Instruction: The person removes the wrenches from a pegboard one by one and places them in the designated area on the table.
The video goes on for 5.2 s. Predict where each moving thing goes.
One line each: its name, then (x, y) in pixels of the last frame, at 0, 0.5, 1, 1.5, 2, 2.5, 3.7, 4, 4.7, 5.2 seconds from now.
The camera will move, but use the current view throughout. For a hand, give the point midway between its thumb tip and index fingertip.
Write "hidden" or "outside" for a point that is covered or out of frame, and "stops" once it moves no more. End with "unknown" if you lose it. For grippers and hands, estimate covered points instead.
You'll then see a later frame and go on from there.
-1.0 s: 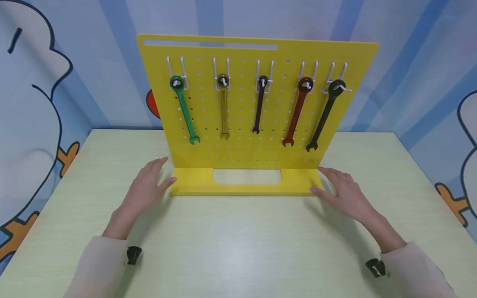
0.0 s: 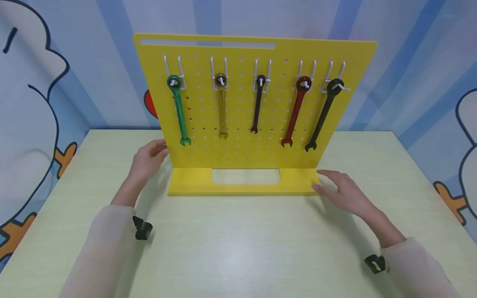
large black wrench: (324, 114) (324, 114) (324, 114) (324, 115) (326, 119) (329, 121) (326, 150) (311, 165) (277, 189) (255, 205)
right hand: (309, 176) (313, 154) (318, 129) (316, 120) (318, 123) (319, 126) (316, 150) (304, 163) (273, 182) (250, 193)

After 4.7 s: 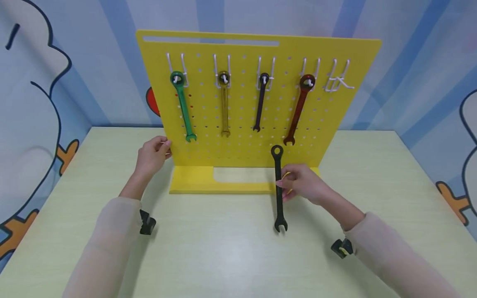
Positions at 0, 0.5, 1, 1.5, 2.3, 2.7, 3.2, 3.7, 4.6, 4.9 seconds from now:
large black wrench: (279, 188) (256, 203) (239, 215) (222, 227) (210, 237) (203, 237) stops
right hand: (275, 181) (252, 191) (236, 202) (222, 212) (211, 220) (208, 220) (211, 216) (219, 210) (244, 182) (255, 174)

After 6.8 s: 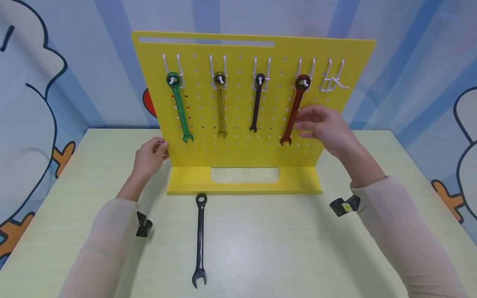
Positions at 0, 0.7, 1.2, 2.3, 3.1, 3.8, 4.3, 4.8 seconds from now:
red wrench: (294, 111) (298, 116) (299, 120) (301, 126) (285, 148) (257, 189) (242, 212) (234, 228)
right hand: (292, 122) (290, 124) (292, 127) (292, 134) (278, 153) (254, 187) (239, 208) (233, 221)

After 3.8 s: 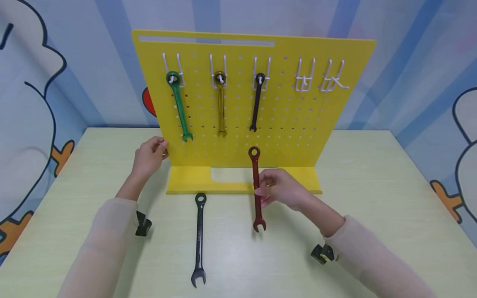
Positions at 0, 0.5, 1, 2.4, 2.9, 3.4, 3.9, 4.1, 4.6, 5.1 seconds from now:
red wrench: (256, 189) (241, 212) (233, 228) (225, 235) stops
right hand: (253, 187) (239, 208) (233, 221) (228, 226) (231, 218) (235, 199) (246, 169) (249, 160) (257, 137) (259, 120)

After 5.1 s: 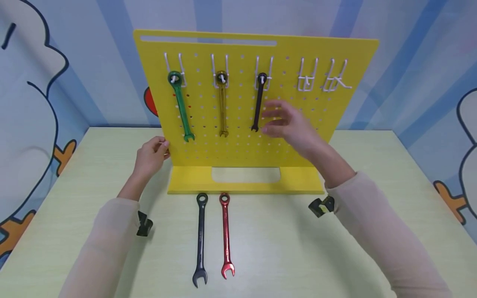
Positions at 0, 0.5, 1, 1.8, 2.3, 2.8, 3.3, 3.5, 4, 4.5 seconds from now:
small purple wrench: (259, 102) (259, 102) (258, 105) (259, 110) (262, 113) (264, 115) (265, 117) (267, 118) (269, 123) (268, 150)
right hand: (261, 120) (257, 115) (257, 114) (257, 113) (259, 116) (261, 117) (263, 119) (264, 120) (266, 126) (266, 149)

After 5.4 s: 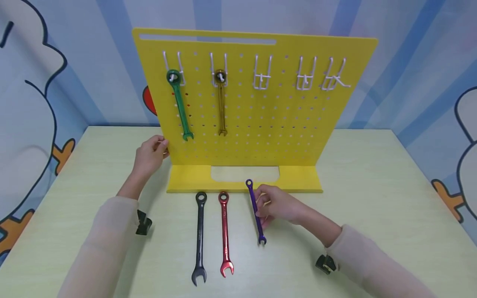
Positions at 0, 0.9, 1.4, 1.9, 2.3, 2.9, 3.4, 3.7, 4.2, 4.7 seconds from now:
small purple wrench: (256, 211) (251, 223) stops
right hand: (253, 203) (249, 214) (249, 212) (250, 212) (250, 209) (251, 193) (251, 174) (249, 165) (246, 153) (238, 140)

